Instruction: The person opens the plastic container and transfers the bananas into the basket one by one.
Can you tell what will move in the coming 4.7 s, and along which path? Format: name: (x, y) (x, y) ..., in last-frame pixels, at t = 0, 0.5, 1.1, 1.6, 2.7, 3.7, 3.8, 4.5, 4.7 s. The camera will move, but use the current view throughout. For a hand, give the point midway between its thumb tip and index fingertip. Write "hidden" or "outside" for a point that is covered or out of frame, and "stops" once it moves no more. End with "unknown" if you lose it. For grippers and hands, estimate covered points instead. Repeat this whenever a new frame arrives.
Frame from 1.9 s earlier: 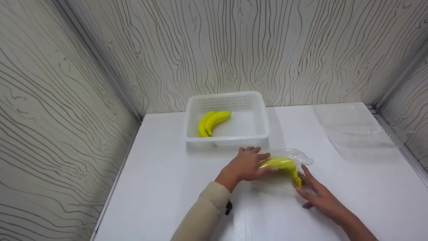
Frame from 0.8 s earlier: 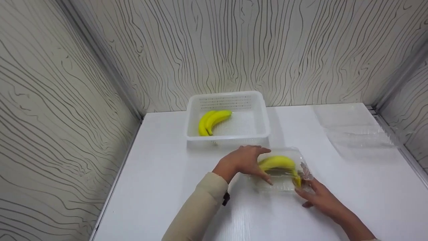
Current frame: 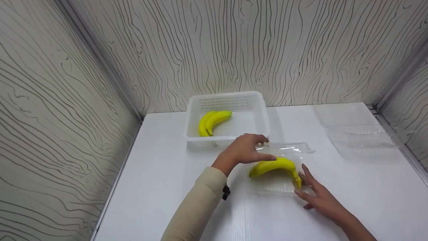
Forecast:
left hand: (278, 156) (276, 142) (270, 131) (268, 132) (284, 169) (279, 180) (280, 180) (282, 179) (289, 175)

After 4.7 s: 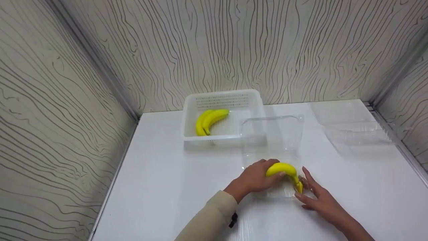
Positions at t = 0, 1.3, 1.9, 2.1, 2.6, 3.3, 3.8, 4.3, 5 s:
clear plastic clamshell container: hidden hidden (275, 162) (275, 162) (279, 162) (283, 163) (286, 163) (287, 163) hidden
yellow banana bunch with thick stem: (276, 168) (277, 170) (278, 166) (278, 161) (271, 151) (258, 144) (246, 136) (232, 122) (235, 103)
left hand: (287, 174) (287, 177) (287, 173) (287, 168) (279, 158) (265, 150) (252, 142) (236, 129) (238, 111)

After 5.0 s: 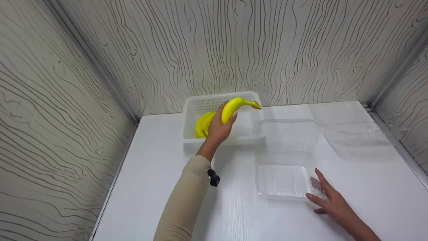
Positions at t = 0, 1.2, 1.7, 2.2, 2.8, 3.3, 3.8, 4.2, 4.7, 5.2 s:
yellow banana bunch with thick stem: (233, 105) (235, 111) (235, 118) (235, 119) (234, 119) stops
left hand: (237, 113) (238, 118) (239, 123) (236, 125) (235, 126) (235, 127) (235, 127) (249, 154) (269, 182) (272, 186)

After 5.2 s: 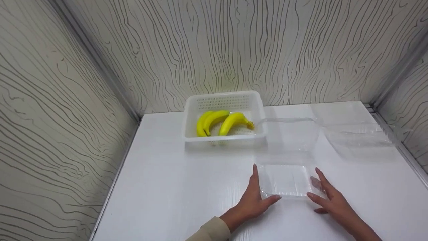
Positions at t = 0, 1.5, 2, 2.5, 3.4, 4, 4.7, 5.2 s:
clear plastic clamshell container: (288, 163) (298, 160) (299, 158) (297, 157) (295, 152) (294, 147) (292, 141) (290, 137)
left hand: (272, 185) (283, 179) (283, 178) (284, 176) (283, 170) (280, 164) (278, 158) (278, 154)
right hand: (317, 186) (329, 185) (329, 184) (329, 180) (327, 173) (325, 167) (324, 160) (322, 156)

